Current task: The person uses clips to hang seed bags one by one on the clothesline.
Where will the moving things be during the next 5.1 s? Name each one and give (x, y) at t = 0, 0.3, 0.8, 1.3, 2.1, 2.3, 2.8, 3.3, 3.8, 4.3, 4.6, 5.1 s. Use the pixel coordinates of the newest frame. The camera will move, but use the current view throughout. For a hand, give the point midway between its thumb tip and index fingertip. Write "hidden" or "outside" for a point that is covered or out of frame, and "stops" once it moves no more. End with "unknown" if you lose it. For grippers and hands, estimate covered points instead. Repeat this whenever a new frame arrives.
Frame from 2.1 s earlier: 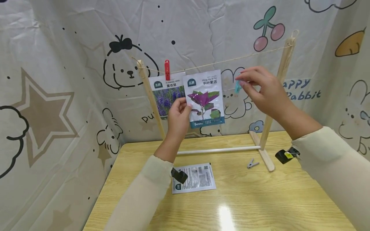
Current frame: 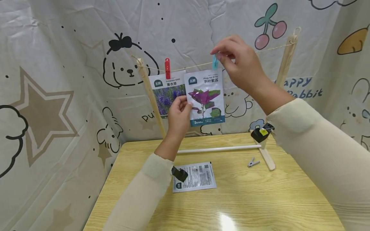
light blue clip: (215, 62) (214, 60) (212, 56) (210, 57) (206, 62) (205, 63) stops
right hand: (214, 56) (214, 53) (216, 53) (215, 54) (210, 58) (209, 59) (208, 60) (203, 58) (203, 61) (204, 62) (206, 62) (210, 61)

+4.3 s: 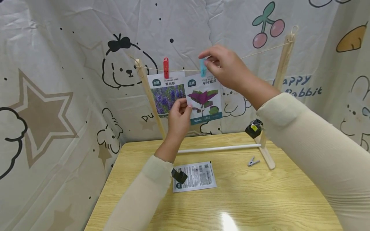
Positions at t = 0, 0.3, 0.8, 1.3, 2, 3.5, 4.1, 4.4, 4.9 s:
left hand: (190, 103) (190, 104) (188, 106) (189, 108) (189, 112) (187, 118) (187, 121) (188, 123) (187, 125)
right hand: (202, 62) (204, 62) (208, 61) (213, 71) (216, 80) (226, 94) (229, 99) (230, 103) (231, 107)

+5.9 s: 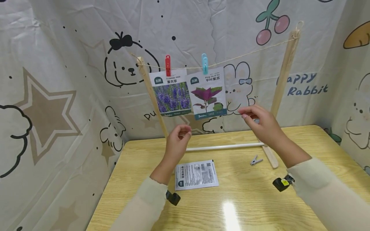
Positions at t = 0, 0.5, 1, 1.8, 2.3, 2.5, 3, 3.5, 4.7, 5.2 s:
left hand: (190, 130) (191, 134) (191, 138) (190, 143) (190, 147) (190, 148) (190, 151) (189, 156) (192, 166) (192, 172)
right hand: (238, 114) (240, 120) (242, 124) (246, 132) (247, 136) (247, 138) (248, 144) (250, 149) (252, 155) (253, 157)

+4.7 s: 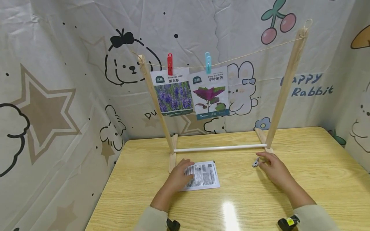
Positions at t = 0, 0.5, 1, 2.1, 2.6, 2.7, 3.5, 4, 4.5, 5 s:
sunflower seed bag: (198, 176) (200, 177) (202, 180) (201, 177) (200, 174) (200, 172) (205, 169) (207, 165) (205, 160) (202, 159)
gray clip: (257, 163) (257, 163) (257, 163) (257, 165) (256, 165) (256, 165) (255, 165) (253, 164) (252, 162) (251, 157)

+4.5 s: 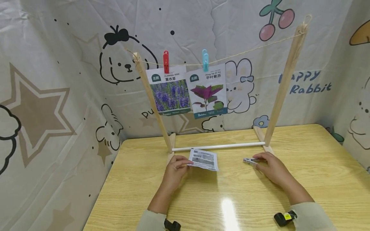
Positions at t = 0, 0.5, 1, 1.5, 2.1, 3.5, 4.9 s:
sunflower seed bag: (203, 160) (200, 158) (197, 155) (194, 154) (194, 156) (195, 154) (199, 150)
gray clip: (250, 160) (249, 156) (250, 154) (249, 156) (251, 155) (253, 151) (261, 149)
left hand: (191, 163) (190, 162) (187, 159) (184, 156) (183, 155) (183, 154) (186, 149)
right hand: (251, 160) (251, 155) (252, 154) (252, 153) (253, 152) (255, 147) (264, 145)

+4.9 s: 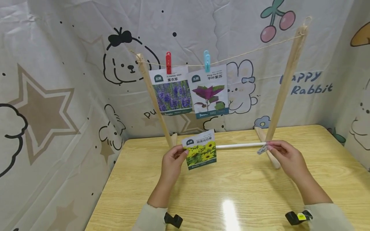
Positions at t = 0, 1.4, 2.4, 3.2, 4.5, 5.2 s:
sunflower seed bag: (200, 150) (204, 144) (205, 137) (207, 134) (214, 127) (218, 123)
gray clip: (262, 150) (267, 142) (271, 136) (274, 130) (276, 121) (277, 115)
left hand: (187, 148) (192, 142) (192, 135) (194, 131) (199, 123) (203, 121)
right hand: (265, 145) (270, 137) (274, 131) (276, 127) (278, 118) (279, 112)

